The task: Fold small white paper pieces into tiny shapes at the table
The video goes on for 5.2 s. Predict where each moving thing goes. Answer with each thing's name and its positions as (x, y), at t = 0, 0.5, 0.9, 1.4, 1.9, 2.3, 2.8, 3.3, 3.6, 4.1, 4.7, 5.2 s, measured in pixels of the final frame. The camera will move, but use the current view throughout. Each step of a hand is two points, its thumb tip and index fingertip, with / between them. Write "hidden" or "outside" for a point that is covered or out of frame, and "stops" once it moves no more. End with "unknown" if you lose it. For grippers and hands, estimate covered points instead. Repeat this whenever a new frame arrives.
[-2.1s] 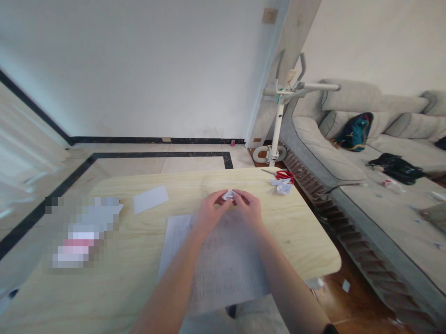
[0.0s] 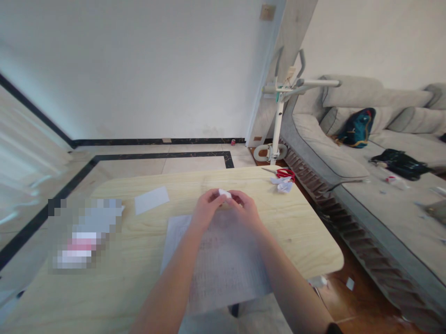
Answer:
left hand: (226, 195)/(227, 193) (227, 196)/(229, 193) (226, 195)/(229, 192) (228, 198)/(229, 200) (228, 200)/(230, 205) (228, 200)/(230, 204) (225, 195)/(227, 196) (232, 202)/(230, 197) (231, 199)/(226, 187) (228, 198)/(227, 194) (223, 196)/(225, 194) (223, 195)/(224, 197)
right hand: (228, 200)/(226, 194) (231, 196)/(228, 194) (231, 197)/(228, 195) (234, 196)/(232, 199) (233, 199)/(233, 202) (233, 199)/(234, 203) (231, 198)/(230, 195) (232, 196)/(233, 194) (237, 194)/(236, 192) (237, 195)/(234, 192) (236, 198)/(233, 194) (233, 197)/(231, 196)

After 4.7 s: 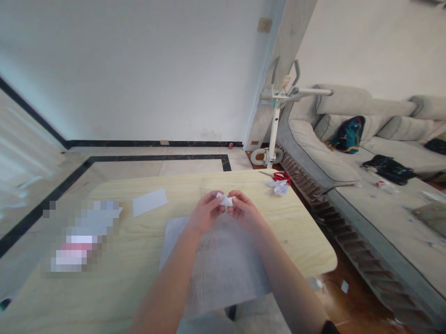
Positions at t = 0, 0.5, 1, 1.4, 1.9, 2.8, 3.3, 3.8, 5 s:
small folded white paper shape: (225, 199) (223, 200) (249, 205) (293, 203) stops
left hand: (222, 198)/(223, 196) (221, 197)/(222, 199) (225, 199)/(227, 196) (220, 196)/(225, 198) (218, 195)/(225, 198) (208, 190)/(211, 191) unknown
right hand: (234, 200)/(231, 197) (231, 199)/(229, 198) (253, 211)/(256, 211) (293, 207)/(290, 197) (292, 207)/(288, 199) (156, 199)/(155, 193) (141, 207)/(156, 192) (144, 205)/(155, 195) (142, 208)/(149, 195)

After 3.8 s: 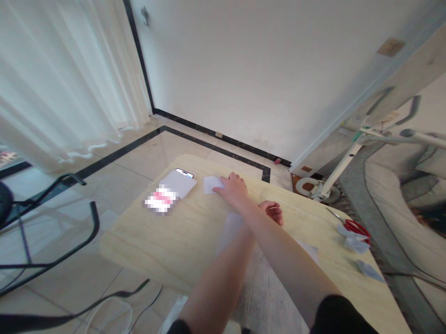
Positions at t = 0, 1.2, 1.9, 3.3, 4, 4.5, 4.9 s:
flat white paper slip: (213, 186) (212, 186) (210, 185) (244, 171) (276, 198) (277, 197) (276, 194)
right hand: (213, 189)/(221, 183) (211, 190)/(216, 181) (211, 189)/(213, 186) (255, 166)/(244, 168) (294, 197)/(282, 190) (288, 201)/(283, 205) (293, 201)/(288, 206)

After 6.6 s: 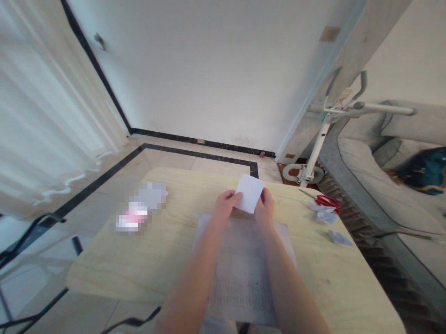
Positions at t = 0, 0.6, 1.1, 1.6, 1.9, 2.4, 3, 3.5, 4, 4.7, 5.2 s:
flat white paper slip: (249, 193) (247, 171) (177, 185) (183, 192) stops
white paper slip: (246, 191) (240, 191) (236, 187) (231, 182) (245, 191) (247, 195) (245, 195) (245, 193) (252, 189) (248, 192) (248, 196)
right hand: (255, 192)/(255, 190) (248, 176)/(249, 182) (185, 185)/(183, 188) (226, 172)/(223, 165) (256, 189)/(254, 187) (258, 193)/(254, 197) (252, 197)/(249, 200) (255, 195)/(252, 197) (262, 191)/(258, 191) (255, 195)/(253, 194) (254, 196)/(255, 189)

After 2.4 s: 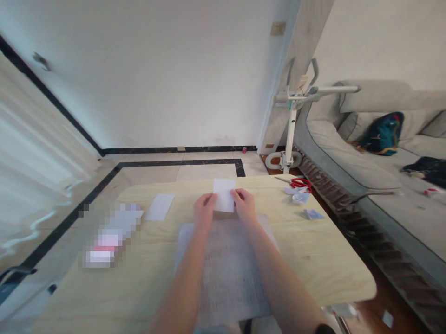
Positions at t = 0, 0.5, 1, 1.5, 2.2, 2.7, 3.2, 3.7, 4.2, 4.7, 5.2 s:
left hand: (217, 195)/(218, 195) (217, 194)/(218, 195) (215, 194)/(216, 196) (206, 191)/(215, 195) (218, 194)/(218, 195) stops
right hand: (233, 191)/(231, 195) (228, 196)/(226, 199) (230, 193)/(229, 195) (237, 188)/(234, 189) (229, 194)/(229, 192) (230, 195)/(231, 187) (227, 197)/(226, 200) (226, 196)/(227, 201) (227, 195)/(227, 201) (227, 196)/(227, 201) (231, 193)/(229, 195)

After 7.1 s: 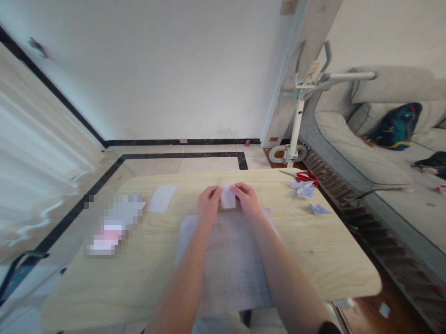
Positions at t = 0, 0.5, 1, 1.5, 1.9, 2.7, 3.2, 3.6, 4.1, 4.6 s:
white paper slip: (228, 197) (226, 198) (230, 195) (229, 195) (233, 192) (236, 190) (230, 190) (224, 185) stops
left hand: (221, 188)/(224, 190) (219, 187)/(222, 191) (224, 189)/(227, 193) (224, 189)/(226, 195) (228, 191)/(230, 195) (230, 193)/(231, 193) (226, 191)/(228, 195) (219, 188)/(222, 190) stops
right hand: (231, 187)/(233, 192) (231, 189)/(232, 193) (234, 186)/(236, 190) (234, 186)/(236, 190) (238, 184)/(238, 187) (241, 182)/(241, 185) (236, 183)/(236, 183) (229, 189)/(230, 194) stops

